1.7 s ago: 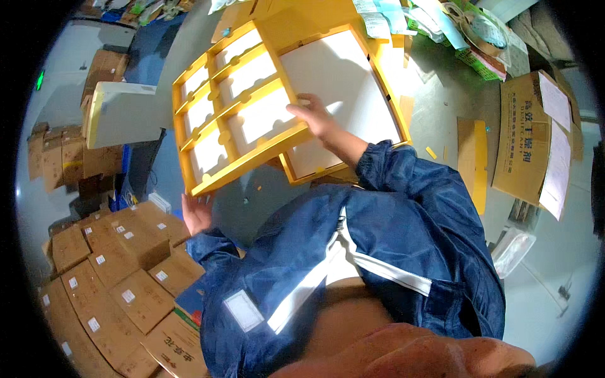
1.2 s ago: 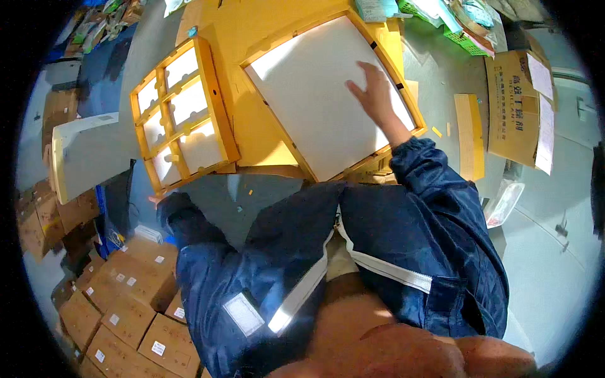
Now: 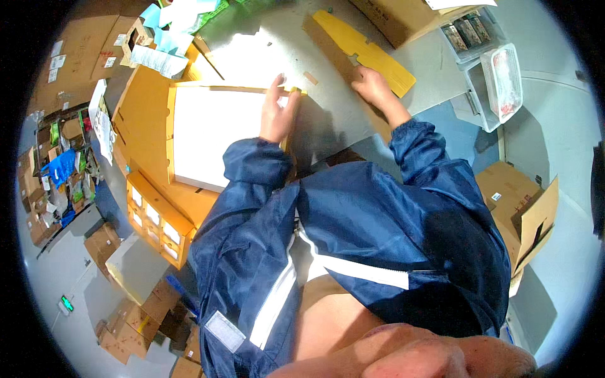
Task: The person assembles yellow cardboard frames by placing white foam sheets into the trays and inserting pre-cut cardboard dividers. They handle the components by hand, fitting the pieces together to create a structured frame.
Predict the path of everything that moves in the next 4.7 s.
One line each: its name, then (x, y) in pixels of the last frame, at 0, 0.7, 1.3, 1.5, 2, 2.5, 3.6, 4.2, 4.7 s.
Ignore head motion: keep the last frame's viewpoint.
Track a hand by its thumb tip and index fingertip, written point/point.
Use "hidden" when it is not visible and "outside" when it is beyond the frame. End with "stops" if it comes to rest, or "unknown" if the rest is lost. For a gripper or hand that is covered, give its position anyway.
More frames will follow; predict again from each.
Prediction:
long yellow divider with two slots: (345, 71) (326, 85) (341, 84) (342, 80) (302, 67) (295, 42) (311, 48) (290, 62) (293, 93)
left hand: (294, 95)/(278, 76) (319, 87)/(305, 67) (326, 69)/(319, 51) (329, 67)/(324, 49) (271, 59)/(263, 53) (322, 77)/(319, 64) (314, 117)/(328, 94) (317, 125)/(312, 99) (279, 107)/(278, 84)
right hand: (355, 83)/(357, 69) (320, 71)/(315, 58) (343, 54)/(328, 47) (348, 45)/(328, 47) (342, 74)/(337, 65) (335, 72)/(327, 63) (353, 93)/(325, 82) (306, 37)/(295, 38) (293, 71)/(277, 69)

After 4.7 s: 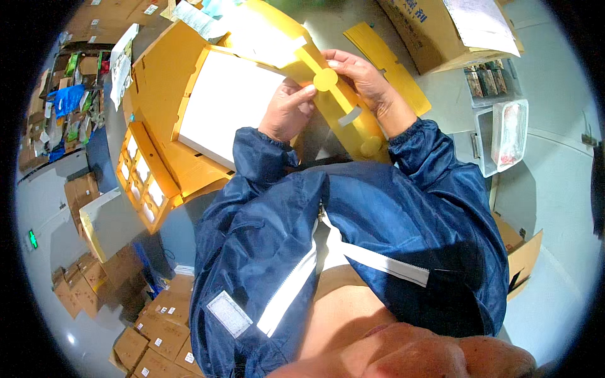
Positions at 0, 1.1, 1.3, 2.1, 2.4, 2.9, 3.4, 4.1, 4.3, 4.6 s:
long yellow divider with two slots: (324, 80) (328, 93) (303, 77) (267, 98) (262, 117) (235, 117) (219, 114) (256, 129) (233, 126) (277, 111)
left hand: (310, 87)/(313, 69) (254, 70)/(260, 63) (253, 79)/(257, 73) (185, 136)/(184, 130) (171, 150)/(169, 146) (153, 154)/(151, 148) (147, 153)/(151, 144) (186, 156)/(184, 153) (190, 146)/(185, 143) (201, 145)/(197, 134)
right hand: (332, 60)/(317, 55) (281, 75)/(279, 36) (279, 99)/(279, 63) (240, 125)/(236, 104) (234, 132)/(225, 122) (240, 141)/(237, 124) (255, 133)/(246, 100) (266, 158)/(240, 110) (187, 158)/(187, 136) (189, 147)/(191, 134)

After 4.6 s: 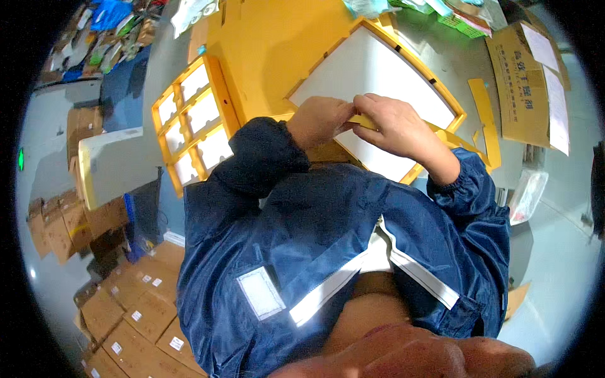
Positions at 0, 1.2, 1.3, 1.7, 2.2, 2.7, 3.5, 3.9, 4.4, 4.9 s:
yellow cardboard tray with white foam sheet: (376, 94) (395, 96) (396, 98) (398, 106) (411, 104) (407, 105) (416, 106) (380, 110) (375, 90) (375, 90)
long yellow divider with two slots: (421, 126) (395, 73) (398, 77) (437, 94) (445, 104) (441, 110) (466, 120) (464, 87) stops
yellow divider with notched edges: (487, 121) (487, 121) (487, 121) (487, 121) (487, 121) (487, 121) (487, 121) (494, 108) (506, 106) (513, 118)
left hand: (352, 127)/(354, 113) (335, 62)/(330, 56) (335, 65)/(330, 56) (343, 71)/(356, 56) (438, 152)/(451, 140) (434, 136)/(438, 135) (445, 131)/(458, 112) (386, 47)/(375, 39) (390, 57)/(380, 39) (508, 129)/(507, 128)
right hand: (359, 127)/(363, 112) (350, 62)/(354, 61) (349, 64)/(353, 63) (392, 87)/(398, 67) (440, 165)/(450, 151) (429, 166)/(442, 153) (446, 158)/(459, 147) (494, 143)/(507, 138) (492, 138)/(513, 136) (516, 152)/(508, 136)

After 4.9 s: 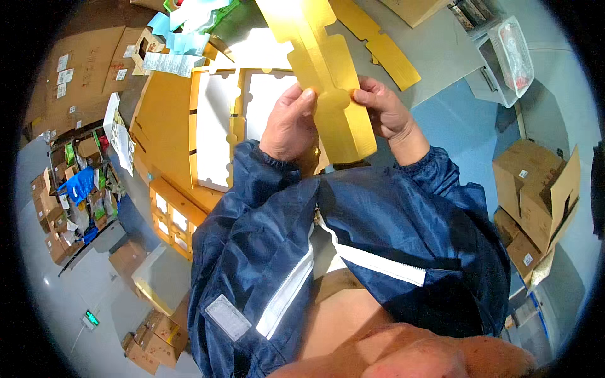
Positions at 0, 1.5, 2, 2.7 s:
yellow divider with notched edges: (320, 61) (278, 111) (249, 145) (244, 169)
left hand: (310, 90)/(325, 78) (246, 135)/(232, 125) (218, 170)/(211, 167) (206, 188)/(204, 184)
right hand: (356, 93)/(334, 85) (285, 124)/(286, 112) (271, 160)/(243, 122) (282, 168)/(280, 157)

